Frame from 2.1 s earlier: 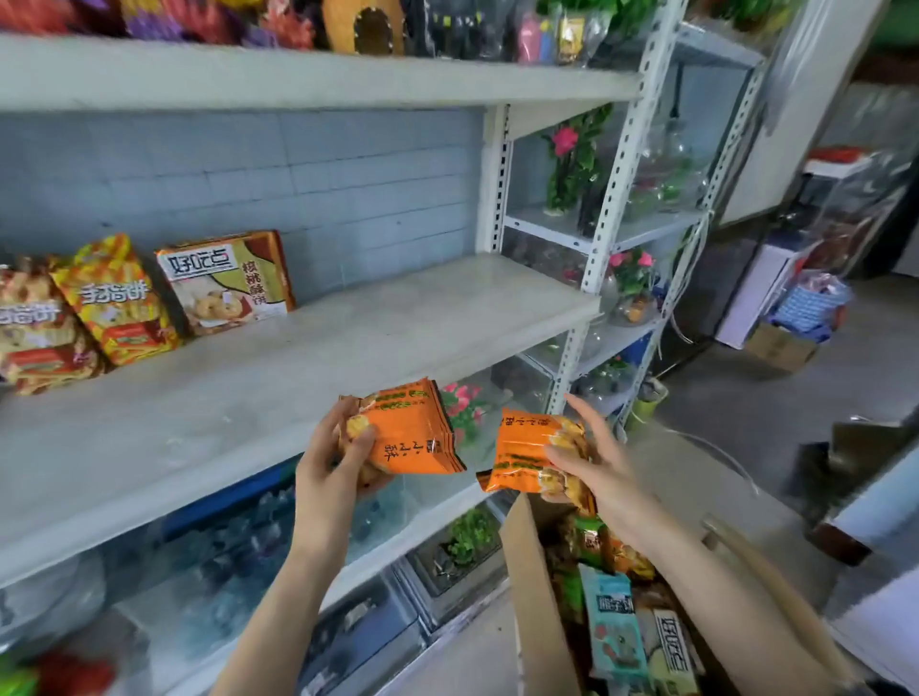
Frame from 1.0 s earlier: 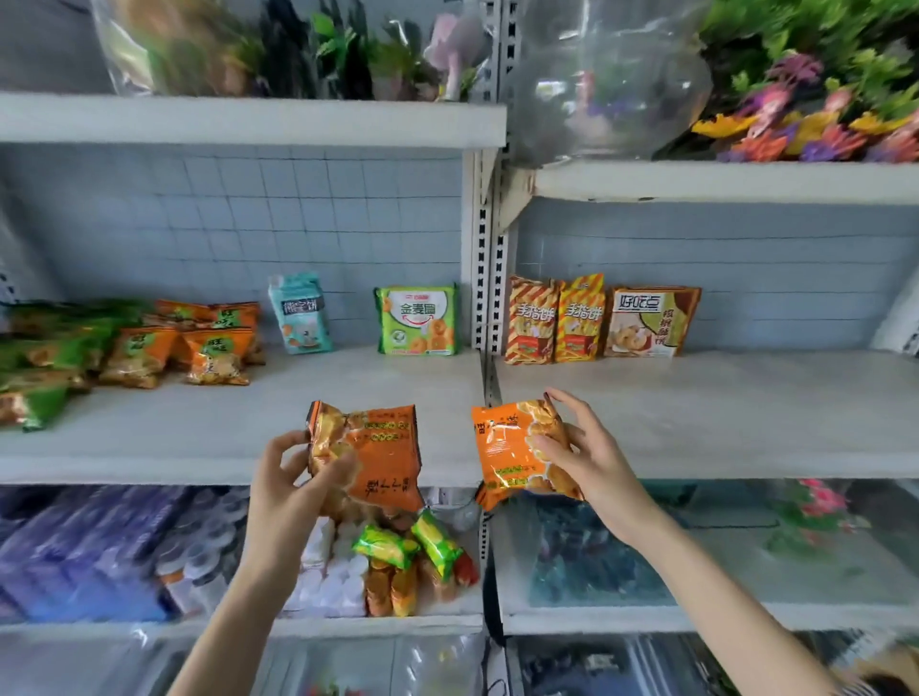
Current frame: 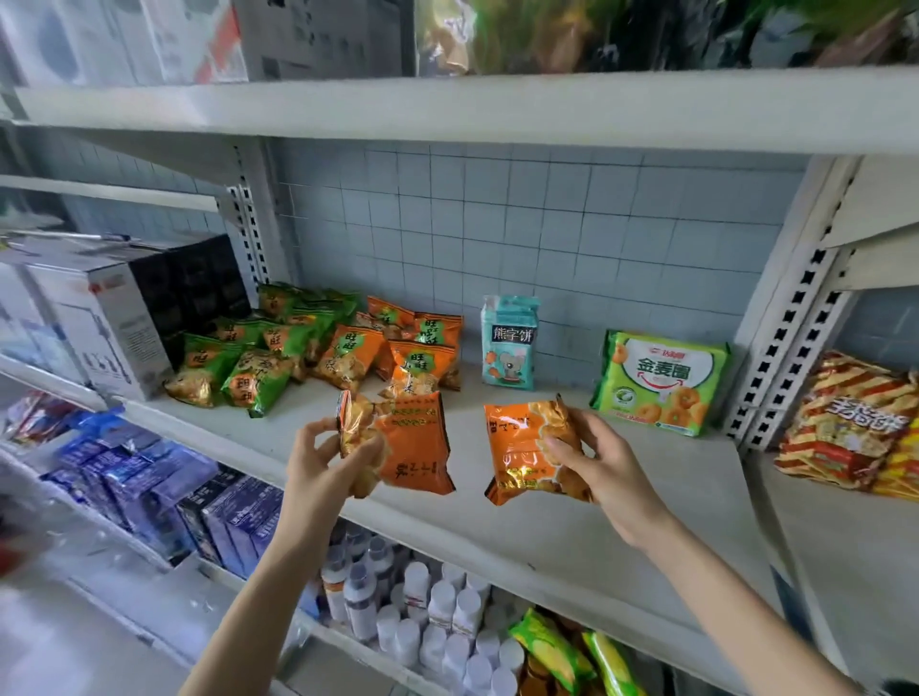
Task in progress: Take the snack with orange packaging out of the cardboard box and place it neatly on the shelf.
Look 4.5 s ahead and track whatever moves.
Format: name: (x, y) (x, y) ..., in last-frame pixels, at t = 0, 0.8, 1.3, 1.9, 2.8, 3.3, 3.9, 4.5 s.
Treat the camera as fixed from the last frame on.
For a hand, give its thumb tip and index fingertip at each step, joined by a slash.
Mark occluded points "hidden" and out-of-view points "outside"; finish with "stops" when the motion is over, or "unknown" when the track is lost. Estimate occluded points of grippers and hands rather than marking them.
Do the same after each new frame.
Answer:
orange snack bag: (398, 442) (174, 387) (242, 313) (273, 348) (269, 372) (298, 388) (306, 355) (265, 346)
orange snack bag: (536, 451) (344, 421) (379, 356) (357, 394) (373, 394) (372, 393) (386, 381) (349, 371)
left hand: (377, 438)/(351, 422) (191, 390)/(184, 377) (272, 339)/(249, 314) (295, 382)/(298, 356) (302, 395)/(314, 384) (317, 426)/(349, 385) (327, 387)/(343, 349) (283, 374)/(298, 345)
right hand: (547, 439)/(547, 412) (358, 416)/(384, 395) (391, 365)/(402, 343) (361, 400)/(376, 379) (371, 422)/(394, 380) (373, 424)/(384, 382) (391, 406)/(402, 365) (357, 397)/(390, 362)

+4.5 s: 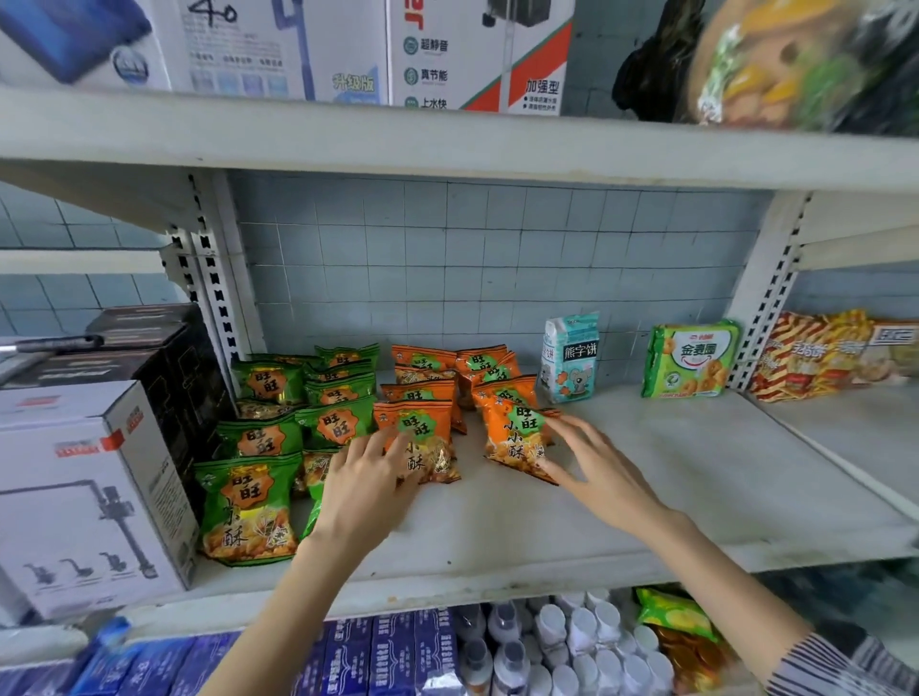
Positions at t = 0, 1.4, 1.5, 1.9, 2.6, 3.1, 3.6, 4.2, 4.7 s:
orange snack bag: (419, 438) (536, 465) (536, 465) hidden hidden hidden hidden hidden hidden
orange snack bag: (520, 433) (594, 453) (594, 453) hidden hidden hidden hidden hidden hidden
left hand: (421, 465)/(408, 425) (803, 580)/(743, 508) (838, 578)/(776, 507) outside/(914, 488) outside outside outside outside outside
right hand: (541, 457)/(545, 409) outside outside outside outside outside outside outside outside

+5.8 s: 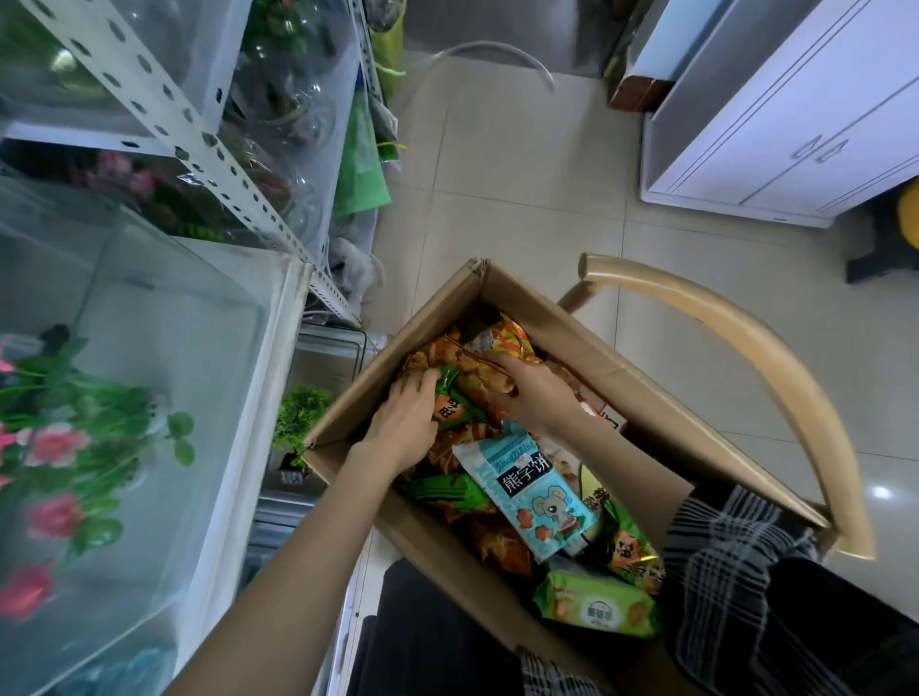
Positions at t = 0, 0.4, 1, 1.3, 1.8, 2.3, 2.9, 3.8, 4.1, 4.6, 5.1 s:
green snack bag: (451, 400) (442, 412) (397, 406) (347, 452) outside hidden hidden hidden hidden hidden hidden
orange snack bag: (474, 369) (468, 371) (511, 380) (525, 406) (561, 543) outside hidden hidden hidden hidden hidden
left hand: (434, 416)/(435, 369) (439, 423)/(432, 382) (404, 412)/(366, 373) (342, 466)/(298, 421) outside unknown
right hand: (486, 388)/(485, 349) (482, 381)/(477, 348) (534, 385)/(544, 375) (557, 437)/(566, 418) outside/(588, 576) unknown

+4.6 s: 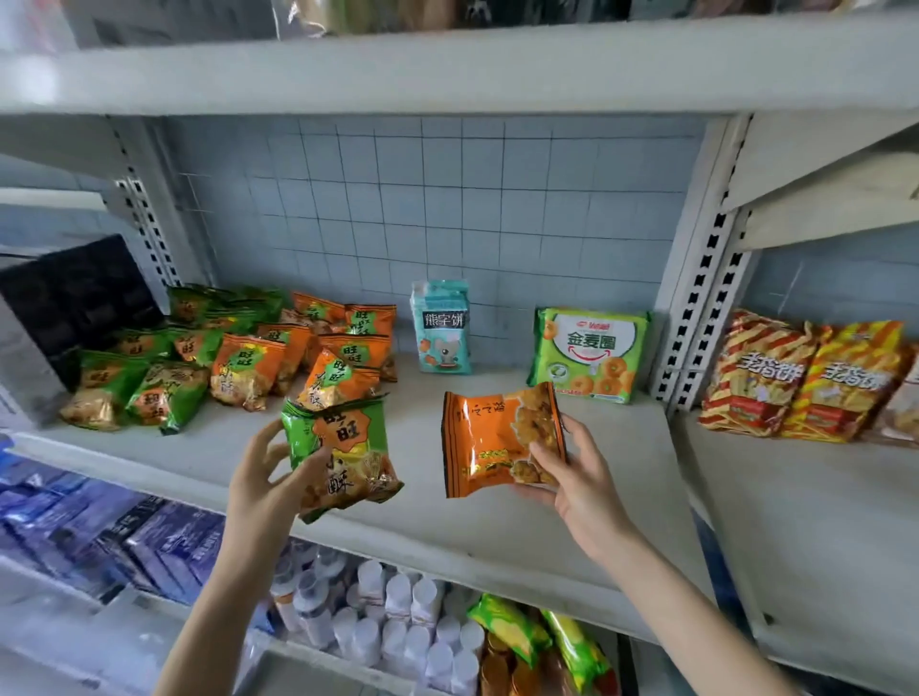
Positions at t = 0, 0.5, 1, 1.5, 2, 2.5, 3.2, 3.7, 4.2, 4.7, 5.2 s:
green snack bag: (342, 455) (131, 451) (103, 401) (97, 362) (78, 359) (72, 355) (52, 380) (69, 380) (76, 392) (122, 401) (121, 405)
orange snack bag: (504, 439) (338, 436) (321, 405) (244, 371) (212, 372) (216, 404) (212, 385) (209, 398) stops
left hand: (325, 446)/(305, 415) (106, 445)/(97, 410) (77, 397)/(76, 361) (85, 360)/(69, 331) (77, 353)/(52, 325) (65, 350)/(52, 323) (34, 373)/(43, 344) (68, 373)/(71, 339) (70, 384)/(73, 351) (37, 432)/(62, 394) outside/(35, 411)
right hand: (530, 446)/(538, 417) (353, 448)/(379, 420) (336, 414)/(356, 391) (254, 385)/(258, 359) (218, 376)/(225, 367) (194, 420)/(252, 382) (212, 414)/(221, 363) (60, 398)/(79, 355) (57, 417)/(73, 358) (109, 423)/(133, 374) (108, 433)/(120, 385)

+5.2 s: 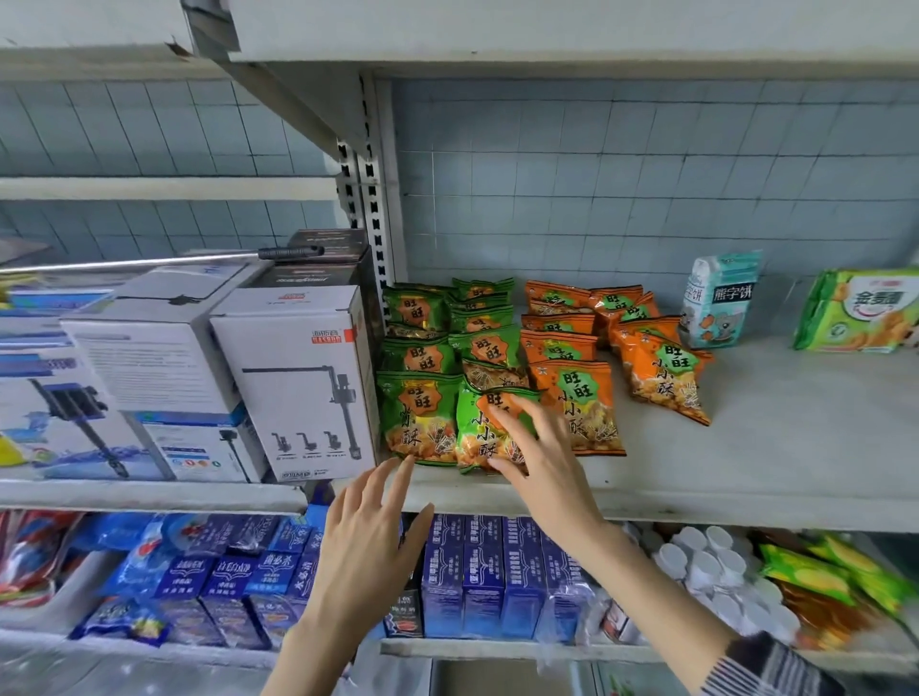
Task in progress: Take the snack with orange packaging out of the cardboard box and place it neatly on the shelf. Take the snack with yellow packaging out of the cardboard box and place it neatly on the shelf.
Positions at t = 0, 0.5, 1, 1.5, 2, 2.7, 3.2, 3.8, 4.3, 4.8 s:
left hand: (433, 500)/(410, 449) (442, 495)/(424, 436) (566, 501)/(510, 439) (879, 604)/(794, 512) outside outside outside outside outside outside
right hand: (490, 461)/(490, 403) (522, 464)/(527, 405) (743, 521)/(741, 449) outside outside outside unknown

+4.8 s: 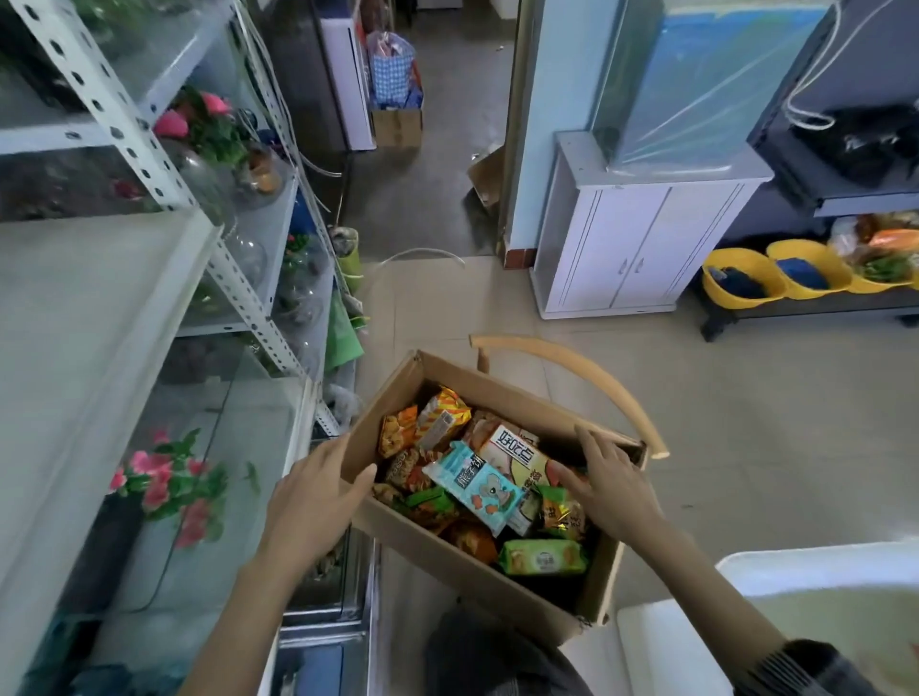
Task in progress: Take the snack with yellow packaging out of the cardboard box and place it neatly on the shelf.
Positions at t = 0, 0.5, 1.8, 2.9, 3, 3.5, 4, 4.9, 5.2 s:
green snack bag: (429, 507) (429, 507) (439, 498) (380, 419) (368, 417) (297, 445) outside hidden hidden
teal biscuit bag: (475, 487) (475, 487) (490, 459) (449, 399) (442, 391) (415, 373) (222, 491) hidden hidden
left hand: (372, 458)/(350, 421) (407, 435)/(386, 412) (433, 496)/(432, 476) (355, 406)/(357, 402) (342, 403)/(343, 396) (247, 449)/(251, 442) outside unknown
right hand: (549, 459)/(577, 421) (528, 426)/(549, 399) (490, 491)/(501, 445) (448, 435)/(458, 381) (443, 427)/(449, 374) (423, 408)/(413, 347) (264, 530)/(199, 451) unknown

